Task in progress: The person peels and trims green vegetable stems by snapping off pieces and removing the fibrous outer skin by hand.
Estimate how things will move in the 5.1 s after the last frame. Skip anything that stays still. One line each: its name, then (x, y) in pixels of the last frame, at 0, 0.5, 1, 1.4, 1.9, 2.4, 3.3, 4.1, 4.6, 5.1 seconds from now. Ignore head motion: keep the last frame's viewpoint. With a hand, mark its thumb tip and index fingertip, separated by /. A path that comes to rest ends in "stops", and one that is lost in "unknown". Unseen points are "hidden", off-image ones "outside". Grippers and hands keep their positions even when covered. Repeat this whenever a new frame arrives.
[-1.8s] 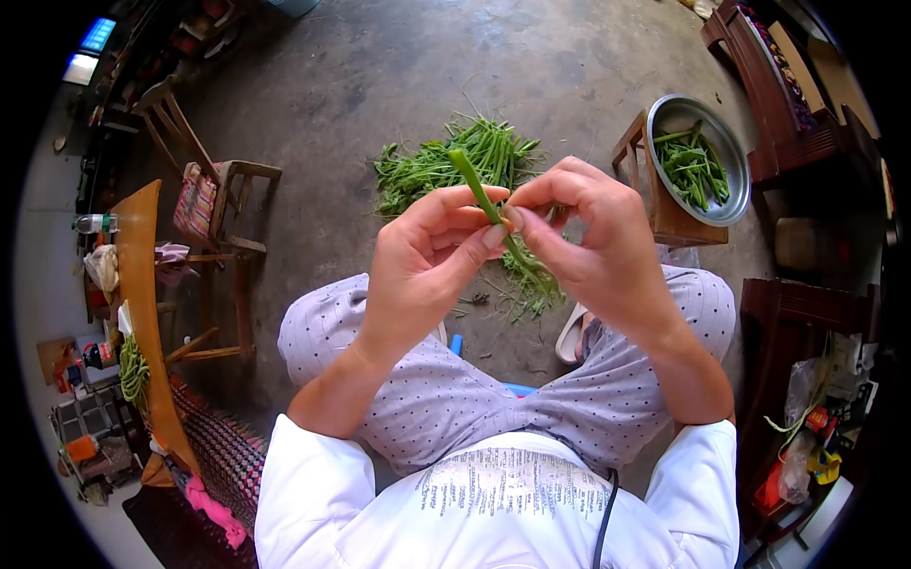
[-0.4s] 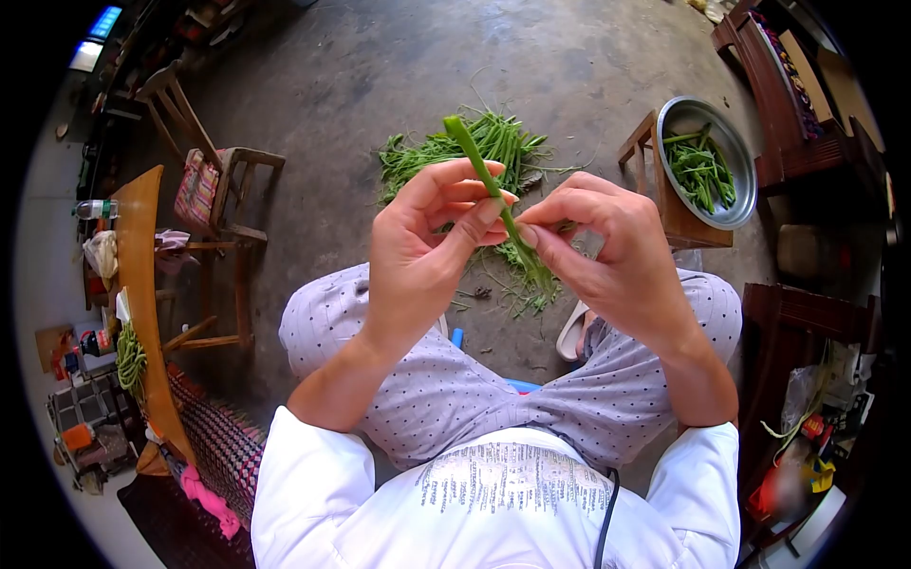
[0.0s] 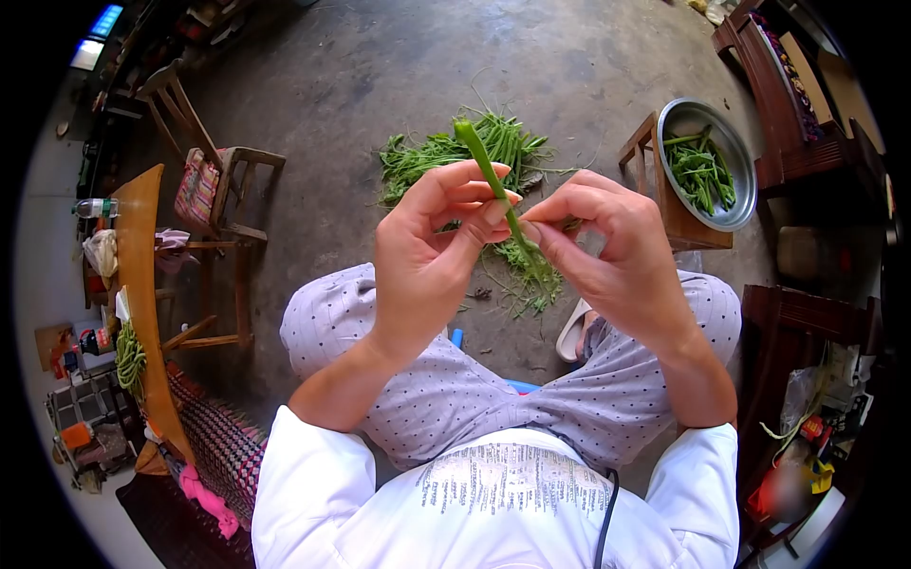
green vegetable stem with leafy tip: (508, 211) (510, 209) (517, 198) (513, 204) (515, 220) (534, 250) (509, 214) (518, 212) (526, 220) (496, 204)
left hand: (503, 208)/(496, 166) (506, 206)/(500, 170) (520, 218)/(508, 168) (515, 216)/(508, 178) (516, 224)/(519, 197) (530, 267)/(525, 184) (490, 208)/(505, 197) (504, 210)/(512, 197) (447, 173)/(466, 163) (399, 165)/(423, 150)
right hand: (534, 231)/(532, 223) (536, 231)/(534, 223) (541, 223)/(553, 211) (555, 213)/(561, 197) (784, 143)/(772, 120) (533, 228)/(531, 224) (534, 224)/(531, 210) (532, 228)/(542, 221) (567, 181)/(545, 170) (575, 222)/(568, 196)

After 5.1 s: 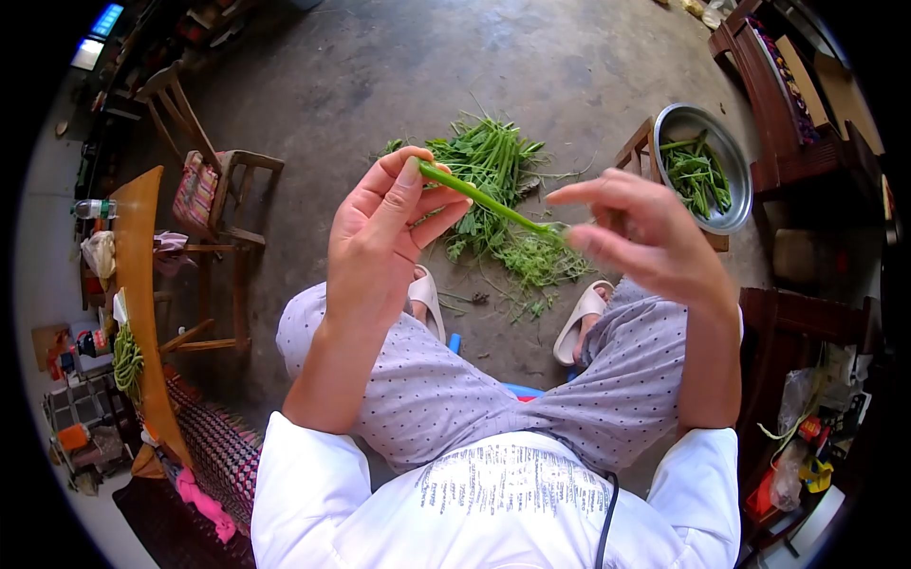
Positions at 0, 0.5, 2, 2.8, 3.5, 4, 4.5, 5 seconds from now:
green vegetable stem with leafy tip: (498, 208) (524, 220) (522, 210) (503, 218) (530, 240) (529, 214) (535, 225) (543, 235)
short leafless green stem piece: hidden hidden hidden hidden (389, 167) (449, 228) (461, 220) (475, 230)
left hand: (403, 169)/(426, 154) (484, 219)/(488, 192) (508, 211)/(504, 193) (450, 161)/(483, 154) (334, 132)/(351, 122) (515, 238)/(501, 212) (508, 221)/(506, 205) (523, 231)/(526, 212)
right hand: (576, 226)/(569, 201) (559, 235)/(566, 216) (531, 240)/(550, 230) (530, 238)/(543, 224) (543, 255)/(553, 243) (539, 234)/(557, 228) (568, 194)/(563, 178) (535, 216)/(536, 209)

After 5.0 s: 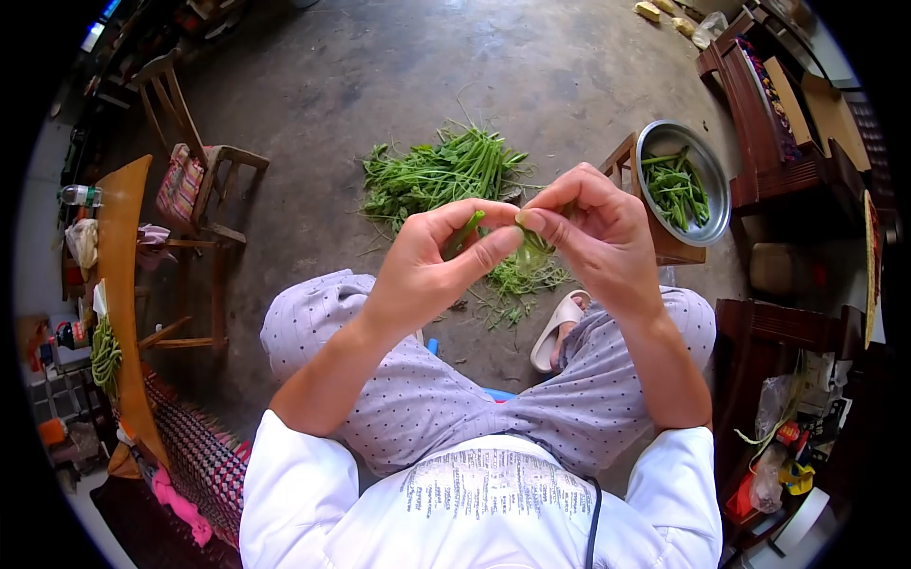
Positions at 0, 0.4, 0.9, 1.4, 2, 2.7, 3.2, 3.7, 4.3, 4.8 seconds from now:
green vegetable stem with leafy tip: (531, 238) (529, 240) (501, 223) (396, 173) (459, 201) (499, 233) (486, 251) (528, 249) (521, 243) (522, 253)
short leafless green stem piece: (467, 230) (464, 227) (418, 200) (328, 195) (383, 206) (401, 195) (404, 198) (427, 207) (427, 218) (431, 224)
left hand: (513, 233)/(515, 216) (519, 235)/(519, 220) (475, 197)/(484, 185) (353, 156)/(365, 137) (414, 170)/(428, 168) (475, 179)/(453, 179) (450, 173)/(441, 182) (504, 232)/(487, 199) (504, 238)/(501, 215) (500, 243)/(505, 226)
right hand: (525, 220)/(526, 213) (532, 214)/(538, 212) (559, 217)/(548, 216) (603, 203)/(601, 193) (564, 238)/(555, 217) (524, 221)/(530, 221) (571, 238)/(560, 199) (569, 219)/(570, 212) (543, 246)/(540, 230) (544, 246)/(541, 232)

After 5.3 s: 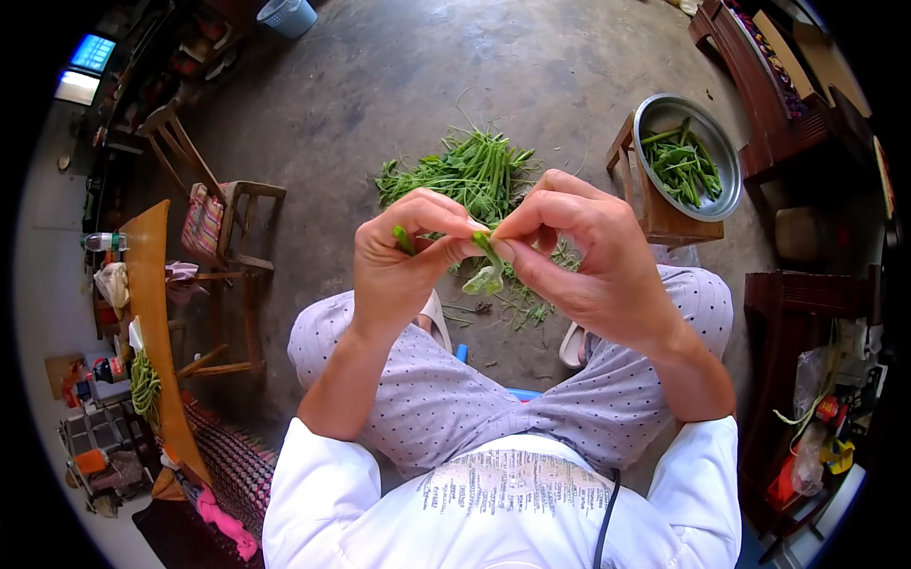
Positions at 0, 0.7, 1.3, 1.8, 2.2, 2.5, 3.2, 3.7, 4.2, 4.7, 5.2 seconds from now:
green vegetable stem with leafy tip: (490, 256) (494, 216) (497, 201) (490, 203) (486, 202) (482, 195) (430, 189) (438, 216) (464, 226) (517, 237) (576, 188)
short leafless green stem piece: (404, 240) (404, 234) (405, 235) (402, 227) (409, 229) (400, 222) (354, 226) (360, 226) (395, 227) (549, 120) hidden
left hand: (476, 246)/(470, 234) (466, 212)/(478, 194) (475, 213)/(477, 188) (466, 209)/(473, 185) (482, 217)/(474, 189) (467, 207)/(463, 179) (394, 186)/(397, 162) (401, 207)/(409, 175) (438, 221)/(453, 194) (542, 49)/(583, 66) (594, 195)/(576, 159)
right hand: (509, 248)/(507, 239) (516, 222)/(516, 208) (515, 219)/(518, 212) (511, 213)/(512, 200) (507, 212)/(511, 200) (509, 215)/(506, 209) (541, 230)/(546, 237) (544, 254)/(514, 218) (514, 256)/(509, 230) (532, 253)/(530, 244) (594, 221)/(603, 212)

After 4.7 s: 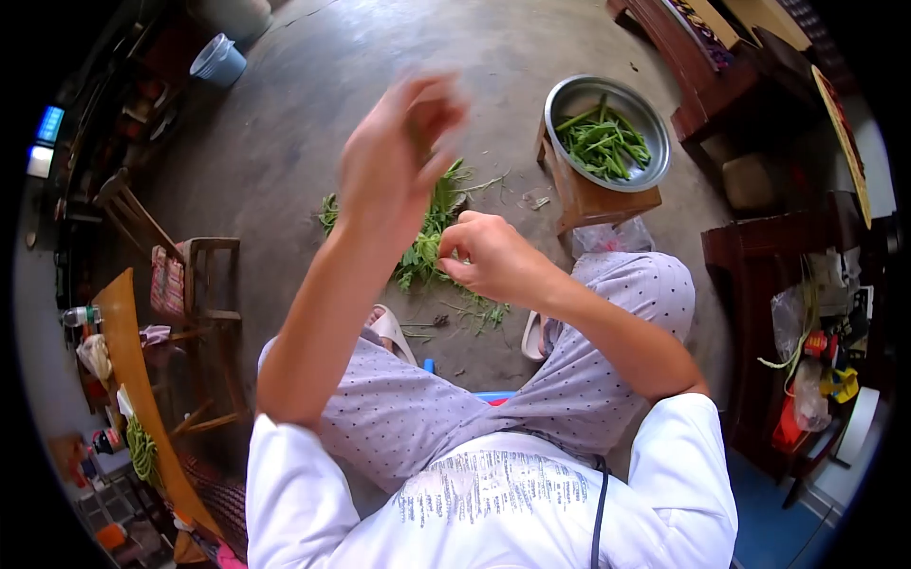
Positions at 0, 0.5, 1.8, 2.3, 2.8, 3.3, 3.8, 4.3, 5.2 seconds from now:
green vegetable stem with leafy tip: (431, 249) (471, 192) (366, 274) (359, 259) (363, 253) (361, 250) (359, 249) (334, 245) (351, 261)
left hand: (395, 76)/(443, 77) (487, 194)/(469, 163) (345, 272)/(340, 245) (352, 270)/(354, 247) (361, 267)/(360, 250) (360, 264)/(359, 247) (358, 262)/(359, 246) (300, 253)/(306, 228) (332, 265)/(346, 245)
right hand: (447, 261)/(445, 253) (494, 219)/(502, 209) (400, 287)/(394, 273) (385, 262)/(373, 250) (389, 254)/(375, 244) (383, 252)/(370, 239) (379, 255)/(373, 241) (456, 190)/(459, 184) (384, 260)/(367, 246)

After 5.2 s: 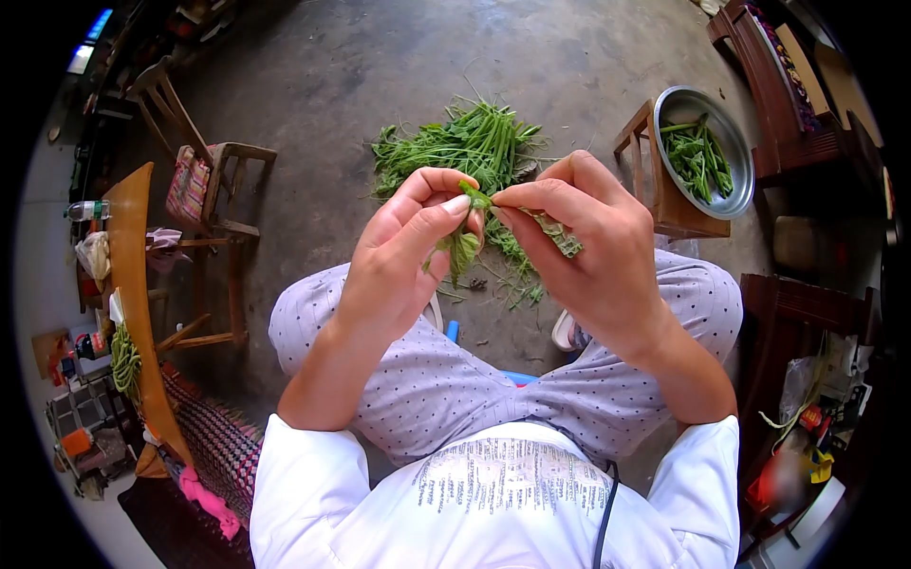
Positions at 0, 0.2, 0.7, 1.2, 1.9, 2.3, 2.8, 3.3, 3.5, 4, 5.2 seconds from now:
green vegetable stem with leafy tip: (477, 203) (480, 208) (481, 215) (489, 218) (490, 194) (488, 208) (492, 226) (501, 235) (504, 229) (497, 238) (497, 238)
left hand: (453, 202)/(469, 182) (458, 212)/(472, 189) (464, 223)/(470, 202) (468, 224)/(471, 201) (474, 208)/(485, 171) (478, 201)/(476, 191) (491, 230)/(488, 213) (493, 223)/(487, 208) (505, 226)/(498, 214) (504, 223)/(500, 218) (497, 219)/(492, 215)
right hand: (519, 215)/(509, 192) (514, 219)/(507, 198) (516, 234)/(515, 212) (514, 228)/(523, 215) (532, 226)/(536, 207) (529, 231)/(526, 211) (514, 235)/(511, 226) (543, 240)/(532, 227) (533, 247)/(529, 233) (525, 253)/(527, 243) (516, 246)/(514, 237)

